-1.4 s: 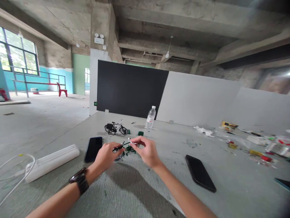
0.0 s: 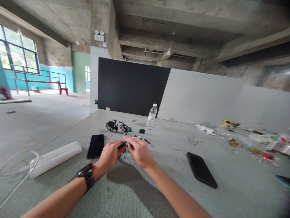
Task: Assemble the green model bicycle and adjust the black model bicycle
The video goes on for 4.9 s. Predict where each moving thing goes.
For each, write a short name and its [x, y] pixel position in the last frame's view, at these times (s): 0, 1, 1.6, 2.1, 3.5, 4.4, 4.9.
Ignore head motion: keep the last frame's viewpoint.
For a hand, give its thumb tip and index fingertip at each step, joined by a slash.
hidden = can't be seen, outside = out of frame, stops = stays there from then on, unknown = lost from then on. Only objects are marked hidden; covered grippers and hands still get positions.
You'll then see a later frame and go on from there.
green model bicycle: [125, 148] [127, 143] stops
green miniature pannier bag: [142, 131] [142, 131] [142, 131] [142, 131] [139, 140] [138, 141] [141, 138]
left hand: [126, 145]/[124, 149] [122, 139]/[122, 140] [122, 141]/[122, 136] [122, 142]/[123, 140] [121, 143]/[120, 140] [122, 146]/[120, 138] [122, 146]/[120, 139]
right hand: [129, 144]/[122, 138] [139, 140]/[139, 139] [142, 139]/[142, 140] [145, 131]/[144, 135] [140, 140]/[136, 138] [136, 145]/[135, 137] [139, 141]/[138, 135]

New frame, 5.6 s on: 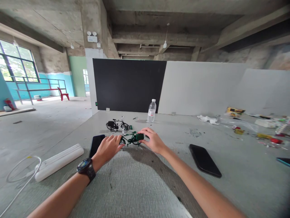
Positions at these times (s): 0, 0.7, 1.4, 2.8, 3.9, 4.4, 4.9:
green model bicycle: [130, 140] [130, 140] [129, 141] [128, 142] [137, 134] stops
green miniature pannier bag: [140, 137] [139, 138] [138, 138] [139, 139] [145, 135] stops
left hand: [123, 144]/[120, 138] [123, 143]/[121, 137] [107, 125]/[106, 127] [112, 124]/[108, 119] [120, 124]/[118, 118] [116, 125]/[116, 122] [115, 125]/[113, 123]
right hand: [140, 140]/[137, 134] [139, 142]/[136, 134] [137, 142]/[137, 133] [138, 145]/[137, 133] [143, 138]/[142, 131] [144, 134]/[143, 133] [143, 135]/[143, 133]

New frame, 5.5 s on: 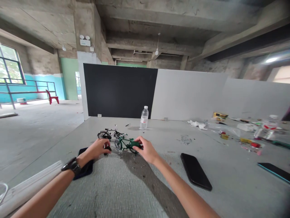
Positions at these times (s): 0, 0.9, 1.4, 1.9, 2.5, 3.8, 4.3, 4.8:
green model bicycle: [127, 145] [129, 146] [135, 135] [137, 137] [135, 137] stops
black model bicycle: [110, 135] [110, 135] [110, 135] [110, 135] [110, 135] [117, 164] [120, 166] [122, 173]
green miniature pannier bag: [136, 145] [136, 146] [142, 132] [144, 135] stops
left hand: [111, 150]/[109, 147] [124, 144]/[122, 144] [132, 133]/[130, 133] [134, 137]/[132, 135] [115, 130]/[111, 120] [118, 156]/[113, 158] [112, 166]/[121, 162] [113, 172]/[123, 171]
right hand: [134, 147]/[135, 143] [133, 150]/[135, 143] [140, 134]/[141, 129] [142, 137]/[143, 132] [145, 130]/[152, 120] [127, 161]/[124, 156] [128, 166]/[125, 154] [129, 177]/[126, 162]

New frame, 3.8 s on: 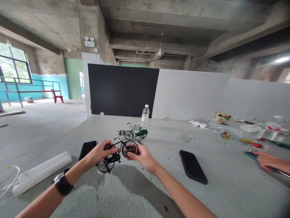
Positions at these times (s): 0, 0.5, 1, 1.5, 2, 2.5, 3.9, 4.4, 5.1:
black model bicycle: [118, 155] [121, 157] [123, 164] [122, 167] [122, 167] [123, 166] [119, 159] [119, 162] [121, 160]
left hand: [119, 149]/[114, 151] [114, 157]/[122, 154] [114, 162]/[124, 162] [113, 162]/[124, 165] [115, 163]/[121, 157] [113, 164]/[117, 156] [125, 166]/[124, 163] [122, 170]/[121, 165] [123, 173]/[120, 167]
right hand: [127, 153]/[125, 149] [128, 157]/[125, 147] [129, 167]/[126, 154] [130, 162]/[127, 155] [130, 165]/[127, 156] [129, 163]/[126, 157] [129, 155]/[126, 152] [125, 163]/[124, 156] [126, 160]/[126, 157]

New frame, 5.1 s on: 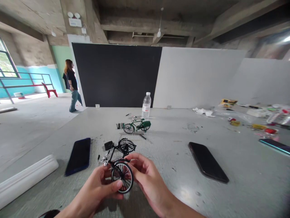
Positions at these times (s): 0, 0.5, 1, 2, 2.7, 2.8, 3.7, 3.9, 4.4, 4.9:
black model bicycle: [121, 162] [121, 164] [122, 163] [121, 162] [120, 163] [120, 164] [123, 171] [123, 171] [123, 166] [122, 166]
left hand: [124, 180]/[121, 169] [125, 184]/[124, 171] [125, 188]/[123, 172] [122, 189]/[122, 166] [109, 180]/[117, 169] [111, 179]/[118, 176] [113, 179]/[120, 175] [112, 178]/[114, 183] [113, 175]/[109, 179] [115, 174]/[110, 178]
right hand: [127, 164]/[127, 158] [126, 167]/[126, 159] [126, 168]/[125, 165] [126, 169]/[125, 169] [121, 172]/[118, 168] [121, 172]/[119, 168] [132, 160]/[126, 163] [130, 162]/[131, 166] [127, 167]/[126, 160] [129, 168]/[126, 155]

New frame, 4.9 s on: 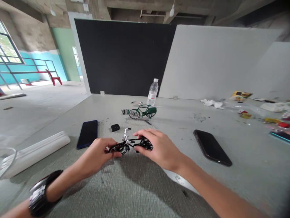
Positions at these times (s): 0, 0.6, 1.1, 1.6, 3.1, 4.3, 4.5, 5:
black model bicycle: [130, 145] [130, 144] [129, 146] [134, 144] [138, 144] [134, 143] stops
right hand: [136, 147]/[134, 136] [134, 144]/[130, 138] [134, 149]/[132, 140] [144, 131]/[141, 126] [119, 104]/[117, 104] [135, 162]/[131, 167] [129, 156]/[126, 160] [131, 154]/[129, 157]

